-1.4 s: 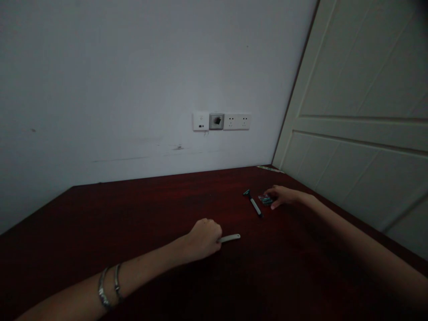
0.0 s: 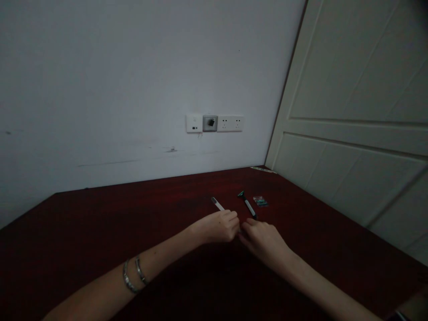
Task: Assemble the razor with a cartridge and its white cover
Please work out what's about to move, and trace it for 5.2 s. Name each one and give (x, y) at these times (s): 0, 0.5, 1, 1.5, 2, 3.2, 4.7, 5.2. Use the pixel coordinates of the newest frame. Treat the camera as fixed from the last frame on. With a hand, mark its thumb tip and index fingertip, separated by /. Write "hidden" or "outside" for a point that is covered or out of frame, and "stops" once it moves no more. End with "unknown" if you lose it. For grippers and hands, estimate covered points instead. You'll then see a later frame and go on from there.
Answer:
long white brush: (226, 213) (243, 206) (257, 206) (256, 207) hidden (257, 210) stops
left hand: (236, 229)/(232, 230) (240, 209)/(239, 207) (232, 211)/(223, 206) (226, 211)/(219, 203) (193, 211)/(188, 204) (158, 218)/(164, 212) stops
right hand: (241, 233)/(245, 236) (253, 218)/(257, 224) (259, 211)/(264, 218) (258, 212)/(263, 218) (236, 201)/(237, 207) (218, 208)/(214, 203) (248, 205)/(256, 208) (248, 208)/(254, 211)

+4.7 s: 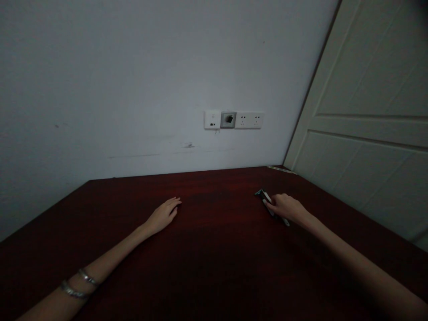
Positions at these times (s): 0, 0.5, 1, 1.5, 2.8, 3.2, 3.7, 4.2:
grey and black razor handle: (267, 204) (266, 204) (254, 193) (223, 192) (193, 218) (197, 219) (200, 219) (200, 219)
long white brush: (278, 210) (278, 210) (278, 210) (278, 210) (275, 207) (276, 208) (276, 208) (232, 215)
dark green razor cartridge: (259, 192) (259, 192) (248, 180) (214, 174) (193, 200) (197, 201) stops
left hand: (177, 208)/(182, 203) (177, 208)/(182, 203) (177, 208)/(182, 203) (212, 191)/(210, 195) (195, 211)/(191, 216) (199, 212)/(195, 216) (203, 214)/(196, 218) (200, 208)/(195, 216)
right hand: (266, 203)/(274, 208) (266, 207)/(272, 210) (254, 198)/(260, 203) (223, 198)/(229, 201) (271, 208)/(278, 213) (274, 211)/(284, 218) (275, 211)/(281, 217) (233, 217)/(239, 223)

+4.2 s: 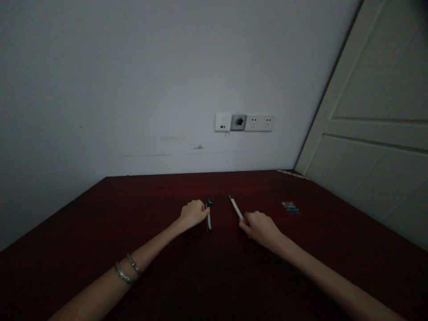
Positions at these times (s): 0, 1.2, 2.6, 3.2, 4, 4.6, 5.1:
grey and black razor handle: (209, 219) (208, 219) (208, 217) (208, 209) (224, 200) (221, 217) (221, 217)
long white brush: (241, 217) (228, 227) stops
clear pack of razor cartridges: (291, 208) (291, 207) (234, 212) stops
dark green razor cartridge: (209, 202) hidden (209, 203) (210, 195) (225, 181) (213, 198) (212, 200)
left hand: (208, 208)/(203, 216) (213, 202)/(209, 211) (213, 218)/(202, 222) (209, 213)/(204, 219) (203, 183)/(204, 195) (206, 184)/(216, 187) (208, 186)/(222, 190)
right hand: (242, 219)/(248, 226) (284, 198)/(283, 195) (236, 220)/(232, 203) (230, 203)/(227, 197) (222, 193)/(222, 196) (213, 205)/(217, 212) (218, 201)/(214, 217)

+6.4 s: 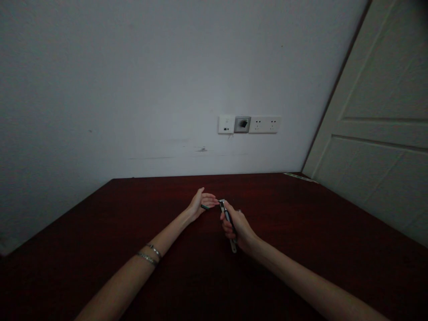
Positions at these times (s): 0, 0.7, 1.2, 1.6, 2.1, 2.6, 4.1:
grey and black razor handle: (228, 218) (229, 194) (229, 196) (213, 182) (211, 182) (211, 187) (213, 199)
long white brush: (232, 243) (232, 243) (232, 243) (232, 243) (225, 222) (237, 194) (244, 198)
left hand: (205, 188)/(214, 197) (215, 198)/(216, 199) (234, 208)/(237, 205) (219, 188)/(221, 190) (219, 187)/(218, 190) (218, 194)/(218, 187) (212, 202)/(218, 201)
right hand: (225, 202)/(221, 218) (227, 197)/(226, 193) (227, 198)/(229, 195) (235, 194)/(235, 187) (225, 226)/(221, 209) (240, 197)/(232, 184) (247, 201)/(237, 194)

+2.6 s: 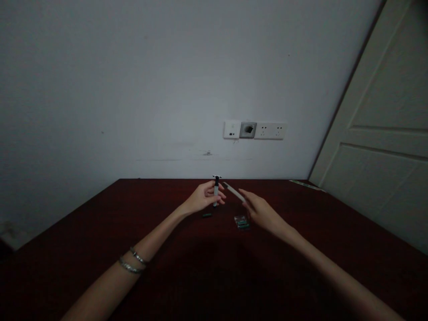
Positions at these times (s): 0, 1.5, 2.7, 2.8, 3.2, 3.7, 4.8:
grey and black razor handle: (216, 191) (217, 203) (218, 207) stops
long white brush: (242, 199) (249, 203) (248, 206) (240, 212) (238, 214) (246, 207) (244, 211)
left hand: (223, 199)/(223, 191) (216, 206)/(222, 206) (211, 207)/(221, 206) (211, 208)/(221, 207) (210, 207)/(221, 207) stops
right hand: (244, 203)/(236, 189) (252, 207)/(242, 199) (251, 210)/(242, 202) (249, 212)/(238, 206) stops

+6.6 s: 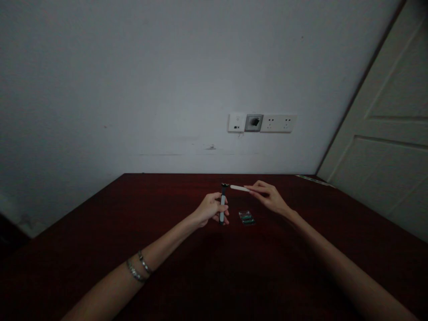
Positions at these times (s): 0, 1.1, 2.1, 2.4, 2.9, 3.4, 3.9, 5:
grey and black razor handle: (223, 204) (225, 206) (221, 203) (219, 196) (230, 203) (230, 203) (231, 202) (231, 197)
long white brush: (249, 190) (243, 188) (251, 188) (248, 195) (250, 216) (242, 225) (247, 214) (235, 221)
left hand: (231, 207)/(227, 203) (232, 208)/(228, 204) (229, 206)/(225, 201) (226, 200)/(222, 195) (239, 209)/(236, 203) stops
right hand: (250, 192)/(243, 186) (248, 191)/(241, 184) (252, 189)/(247, 183) (245, 191)/(240, 191) (249, 214)/(246, 226) (242, 218)/(241, 232) (244, 213)/(241, 226) (235, 212)/(233, 226)

